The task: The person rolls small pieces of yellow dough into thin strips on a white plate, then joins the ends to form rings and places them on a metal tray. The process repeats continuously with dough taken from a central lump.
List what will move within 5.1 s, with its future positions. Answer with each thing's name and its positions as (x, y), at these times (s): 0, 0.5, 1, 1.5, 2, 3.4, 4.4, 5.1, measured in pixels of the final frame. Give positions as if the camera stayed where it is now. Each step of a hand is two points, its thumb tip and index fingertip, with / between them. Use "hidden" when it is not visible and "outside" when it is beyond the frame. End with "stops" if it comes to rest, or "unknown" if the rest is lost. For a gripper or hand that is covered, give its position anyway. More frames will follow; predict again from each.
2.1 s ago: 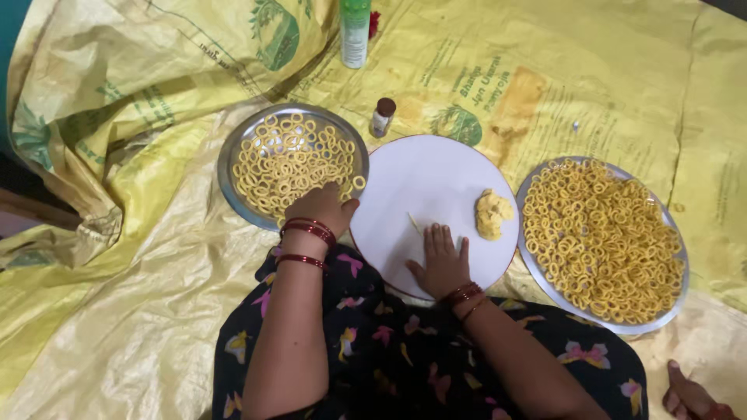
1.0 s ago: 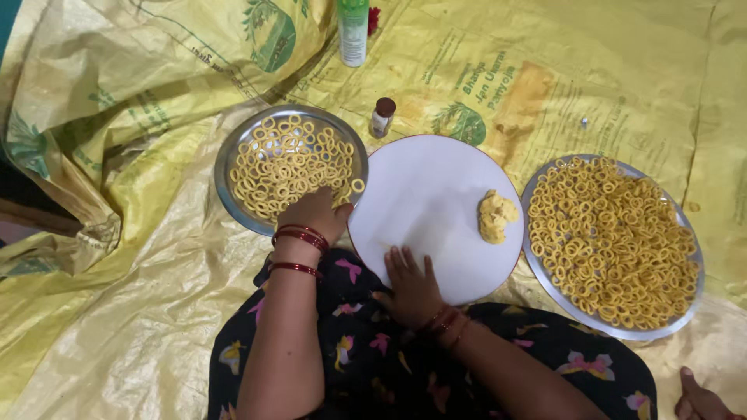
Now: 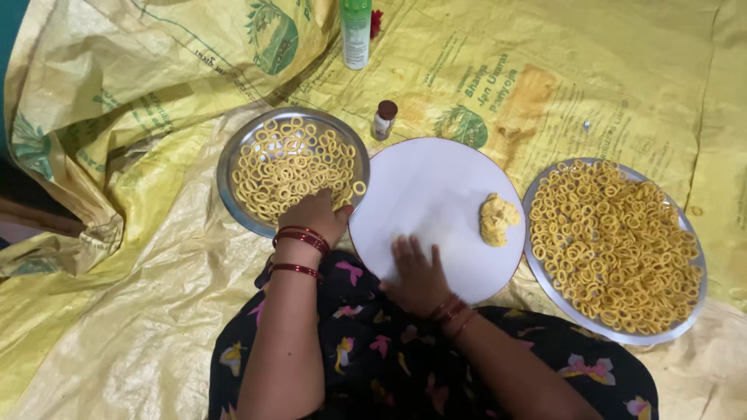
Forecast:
left hand: (350, 207)/(328, 201) (349, 208)/(327, 205) (348, 208)/(327, 203) (349, 208)/(327, 202) (349, 208)/(327, 204) (346, 209)/(323, 203) (342, 207)/(319, 204) (361, 214)/(347, 202)
right hand: (386, 285)/(400, 243) (389, 279)/(401, 238) (392, 283)/(413, 242) (388, 288)/(406, 249) (419, 243)/(439, 208) (388, 267)/(400, 229) (397, 292)/(419, 253) (435, 259)/(439, 261)

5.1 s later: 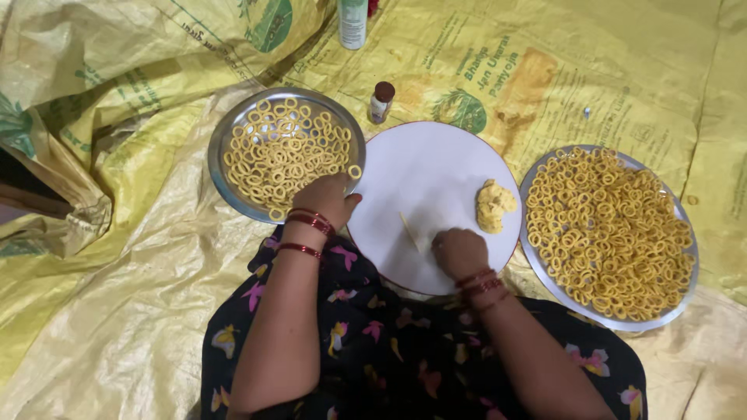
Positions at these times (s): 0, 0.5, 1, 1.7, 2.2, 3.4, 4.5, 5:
small yellow dough piece: (410, 232) (410, 235) (417, 229) (418, 214) (416, 219) (403, 222) (300, 174) (300, 174)
left hand: (359, 198)/(345, 186) (412, 221)/(402, 223) (410, 234)/(410, 241) (406, 212)/(405, 213) (411, 217)/(413, 220) (405, 212)/(407, 223) (314, 166)/(306, 166) (316, 166)/(304, 165)
right hand: (434, 246)/(438, 248) (416, 248)/(420, 247) (439, 221)/(440, 216) (432, 226)/(433, 217) (420, 227)/(427, 208) (434, 230)/(437, 205) (503, 191)/(506, 191) (513, 185)/(515, 182)

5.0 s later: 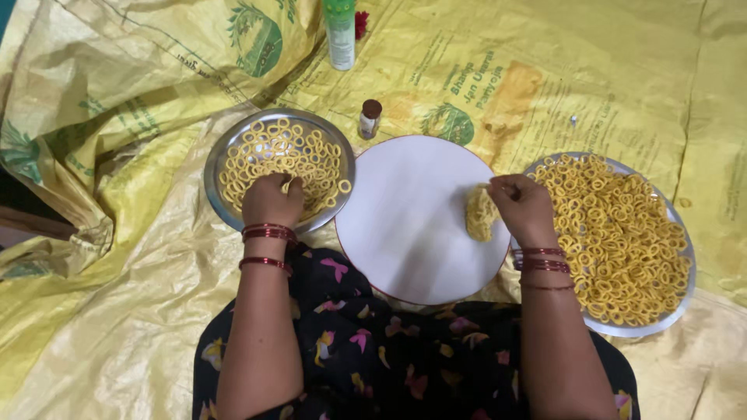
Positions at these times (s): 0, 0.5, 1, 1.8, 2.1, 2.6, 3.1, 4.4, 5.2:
thin yellow dough strip: (491, 187) (424, 235) hidden hidden hidden hidden hidden (411, 236) (409, 250)
left hand: (299, 179)/(289, 178) (297, 169)/(284, 167) (225, 157)/(210, 158) (230, 158)/(214, 160) (232, 156)/(215, 158) (233, 157)/(217, 158) (233, 161)/(218, 164) (244, 248)/(223, 222) (364, 275)/(354, 259)
right hand: (494, 190)/(497, 188) (444, 204)/(450, 197) (374, 263)/(370, 232) (377, 244)/(375, 216) (405, 215)/(411, 186) (408, 214)/(416, 184) (349, 279)/(346, 246) (407, 275)/(421, 238) (392, 288)/(412, 252)

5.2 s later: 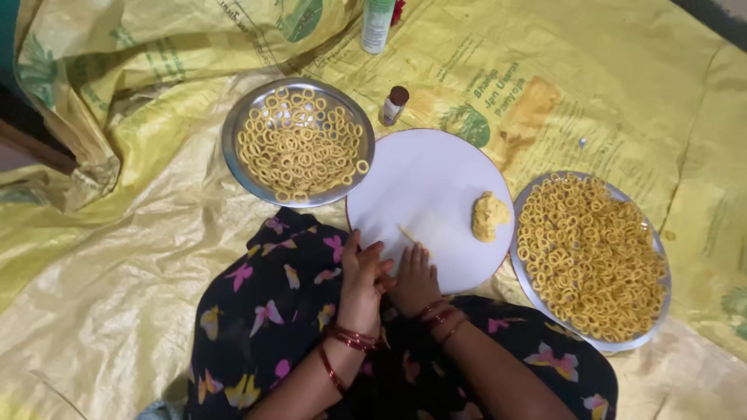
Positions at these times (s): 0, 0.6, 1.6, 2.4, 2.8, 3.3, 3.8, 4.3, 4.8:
thin yellow dough strip: (412, 239) (416, 240) hidden (416, 254) (419, 218) (409, 226) (399, 234) (410, 232) (421, 211)
left hand: (375, 254)/(362, 237) (373, 251)/(368, 232) (326, 180)/(313, 169) (343, 187)/(330, 174) (343, 188)/(328, 175) stops
right hand: (386, 274)/(411, 242) (386, 280)/(405, 244) (396, 238)/(419, 210) (364, 260)/(383, 229) (405, 230)/(429, 203) (397, 238)/(420, 205) (375, 271)/(401, 239) (381, 269)/(414, 241) (404, 232)/(434, 208)

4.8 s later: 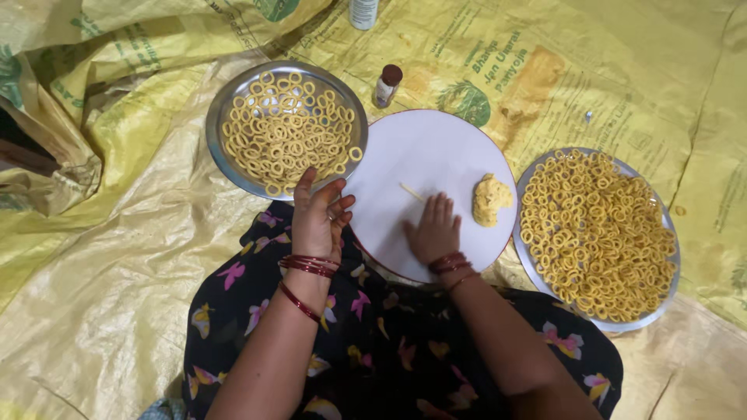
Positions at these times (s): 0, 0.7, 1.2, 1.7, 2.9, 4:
thin yellow dough strip: (421, 199) (417, 204) (415, 216) (412, 221) (417, 209) (414, 214)
right hand: (405, 222)/(434, 195) (404, 228)/(432, 199) (392, 251)/(421, 221) (383, 275)/(408, 239) (397, 239)/(419, 207) (387, 232)/(410, 201)

